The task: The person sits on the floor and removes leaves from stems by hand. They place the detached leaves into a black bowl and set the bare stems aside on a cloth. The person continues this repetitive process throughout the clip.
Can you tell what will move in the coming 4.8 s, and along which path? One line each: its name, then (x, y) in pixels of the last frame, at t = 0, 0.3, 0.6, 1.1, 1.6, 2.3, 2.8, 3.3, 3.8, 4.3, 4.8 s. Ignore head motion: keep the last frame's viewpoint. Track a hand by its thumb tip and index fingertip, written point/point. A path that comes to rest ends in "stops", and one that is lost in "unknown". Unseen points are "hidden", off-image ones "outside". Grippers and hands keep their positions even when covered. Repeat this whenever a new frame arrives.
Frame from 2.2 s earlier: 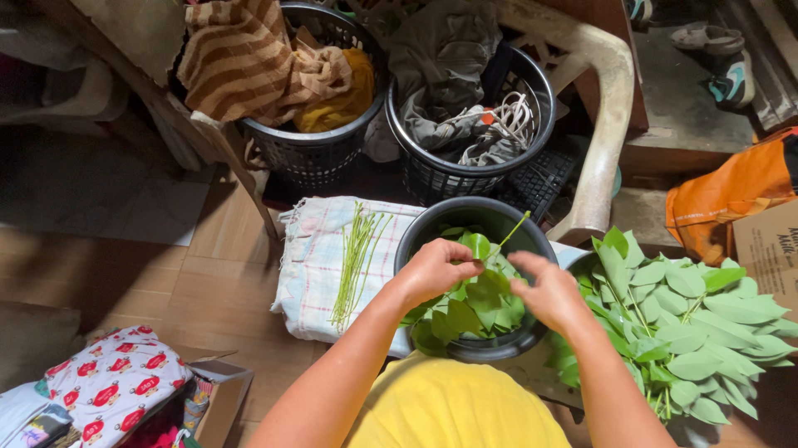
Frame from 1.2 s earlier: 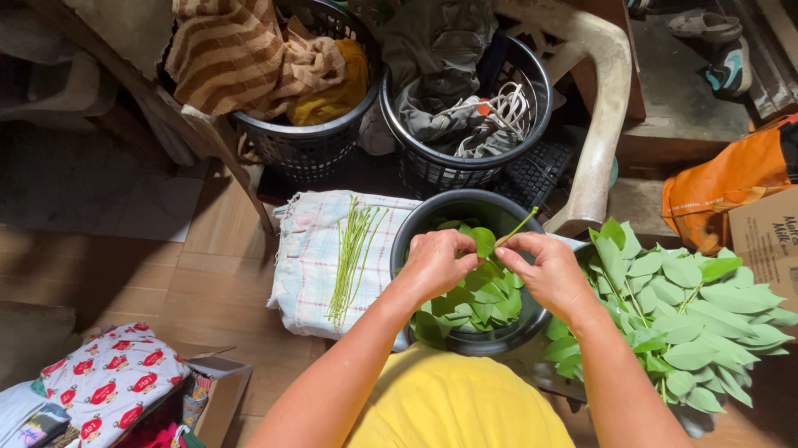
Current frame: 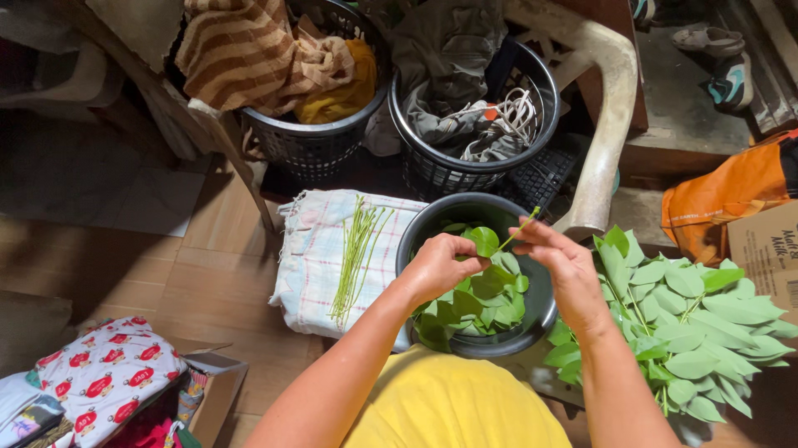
green leafy stem: (489, 259) (499, 263) (506, 273) (504, 270) (509, 285) (503, 277) (498, 271) (509, 264) stops
left hand: (486, 265)/(483, 261) (502, 275)/(500, 245) (509, 257)/(504, 244) (504, 256)/(505, 252) (458, 261)/(460, 255) (499, 272)/(499, 264) (492, 263)/(498, 259) (472, 245)/(471, 241) (498, 283)/(501, 276) (489, 273)/(494, 273) (469, 260)/(463, 266)
right hand: (534, 251)/(524, 226) (521, 237)/(516, 233) (522, 233)/(523, 228) (522, 236)/(525, 232) (532, 245)/(533, 240) (523, 247)/(519, 236) (510, 252)/(514, 246) (524, 248)/(528, 241) (522, 248)/(526, 243) (515, 248)/(520, 247) (515, 258)/(520, 256)

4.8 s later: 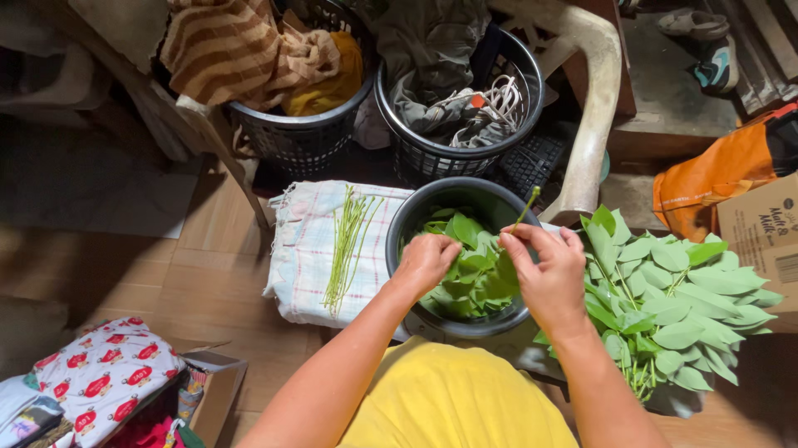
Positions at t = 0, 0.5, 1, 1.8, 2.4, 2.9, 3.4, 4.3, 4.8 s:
green leafy stem: (499, 249) (495, 236) (490, 239) (486, 240) (485, 243) (487, 243) (496, 239) (499, 240) (520, 239)
left hand: (461, 244)/(456, 250) (485, 254)/(483, 248) (480, 253)/(478, 247) (475, 254)/(474, 250) (474, 257)/(475, 250) (468, 255)/(471, 255) (487, 257)/(488, 251) (475, 260)/(476, 255) (450, 241)/(442, 256)
right hand: (506, 239)/(510, 236) (508, 229)/(503, 220) (502, 239)/(497, 242) (513, 234)/(514, 236) (485, 254)/(484, 248) (486, 255)/(488, 255) (505, 240)/(500, 223) (500, 238)/(499, 234) (520, 234)/(521, 226)

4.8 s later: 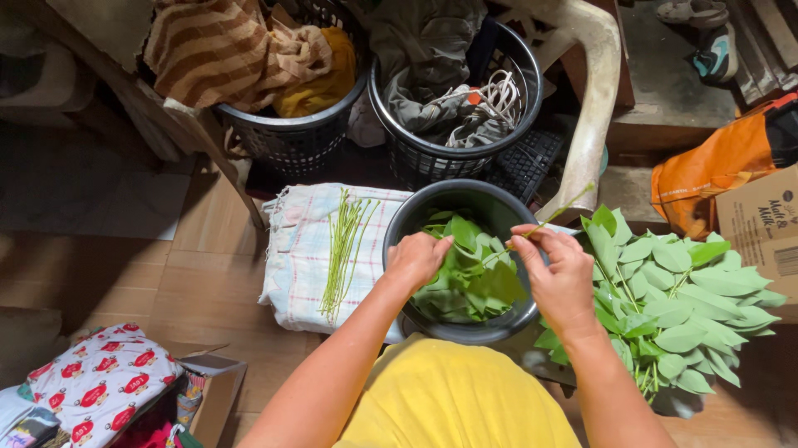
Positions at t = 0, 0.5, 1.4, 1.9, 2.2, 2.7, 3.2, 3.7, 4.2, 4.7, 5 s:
green leafy stem: (517, 243) (513, 235) (489, 236) (491, 232) (491, 231) (486, 233) (478, 227) (467, 218) (470, 207) stops
left hand: (448, 245)/(440, 259) (489, 263)/(486, 257) (474, 262)/(472, 264) (475, 256)/(471, 252) (480, 256)/(479, 253) (478, 258)/(472, 254) (478, 255)/(473, 251) (469, 246)/(466, 242) (472, 237)/(468, 237) stops
right hand: (517, 238)/(518, 230) (519, 227)/(515, 218) (487, 255)/(490, 254) (505, 262)/(503, 249) (477, 269)/(482, 255) (478, 269)/(479, 266) (481, 265)/(482, 263) (492, 258)/(481, 249) (474, 274)/(473, 267) (478, 268)/(476, 266) (478, 261)/(471, 265)

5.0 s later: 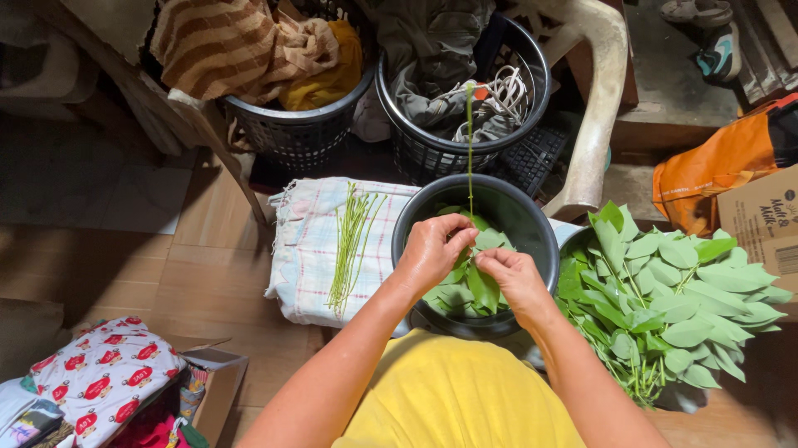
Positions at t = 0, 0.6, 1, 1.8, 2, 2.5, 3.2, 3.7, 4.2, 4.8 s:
green leafy stem: (471, 205) (433, 188) (436, 188) (439, 188) (431, 197) (430, 209) (420, 250) (409, 244) (414, 242) (420, 242)
left hand: (474, 230)/(472, 230) (450, 207)/(449, 210) (454, 206)/(454, 208) (457, 203)/(459, 207) (454, 208)/(458, 211) (464, 225)/(465, 225) (468, 246)/(464, 243) (453, 233)/(452, 231) (464, 238)/(463, 236) (466, 237)/(465, 236)
right hand: (480, 258)/(472, 262) (502, 268)/(498, 249) (475, 264)/(467, 253) (494, 264)/(491, 264) (493, 269)/(488, 241) (490, 247)/(484, 241) (488, 243)/(488, 240) (512, 253)/(515, 251) (482, 239)/(477, 222) (475, 243)/(465, 241)

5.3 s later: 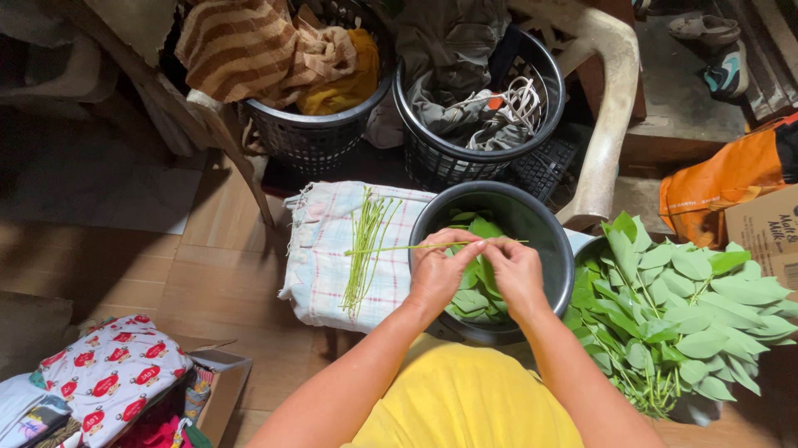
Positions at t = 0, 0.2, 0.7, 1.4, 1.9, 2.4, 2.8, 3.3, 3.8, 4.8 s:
green leafy stem: (435, 245) (388, 215) (371, 251) hidden hidden hidden hidden hidden hidden hidden
green leafy stem: hidden hidden hidden (669, 312) (686, 318) (725, 304) (674, 255) (599, 231) (605, 234) (549, 246)
left hand: (480, 243)/(476, 240) (431, 224)/(431, 224) (364, 272)/(350, 258) (501, 295)/(508, 274) (497, 305)/(507, 288) (497, 309)/(506, 293) (517, 289)/(514, 270) (530, 261)/(547, 234) (519, 232)/(532, 196) (573, 264)/(558, 219)
right hand: (486, 245)/(482, 245) (489, 259)/(488, 251) (490, 274)/(490, 269) (648, 373)/(660, 373) (698, 375)/(698, 375) (761, 327)/(751, 328) (732, 313)/(720, 310) (643, 275)/(638, 274) (643, 262)/(641, 260) (564, 219)/(569, 221)

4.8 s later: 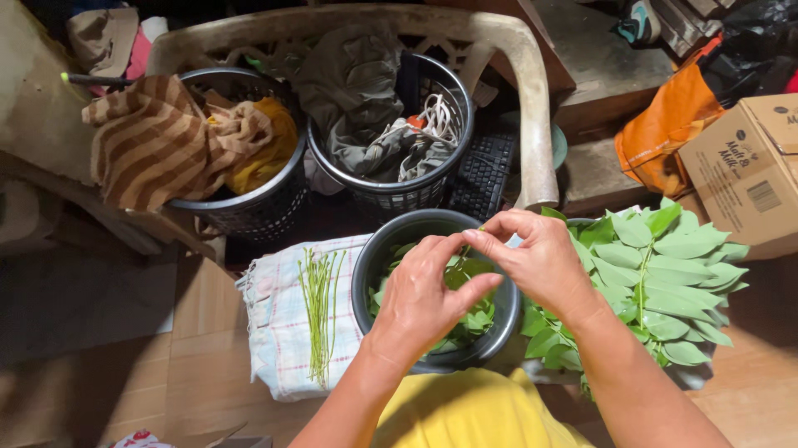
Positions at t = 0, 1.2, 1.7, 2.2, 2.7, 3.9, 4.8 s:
green leafy stem: (465, 268) (460, 277) (465, 282) (465, 280) (460, 288) (454, 288) (453, 280)
left hand: (489, 282)/(465, 240) (454, 264)/(453, 259) (450, 261)/(451, 255) (420, 262)/(413, 262) (463, 293)/(466, 275) (428, 276)/(430, 264) (443, 291)/(442, 291)
right hand: (471, 237)/(480, 234) (466, 232)/(476, 236) (472, 243)/(470, 240) (501, 230)/(498, 225) (491, 245)/(484, 236) (481, 233)/(481, 226) (482, 233)/(477, 226)

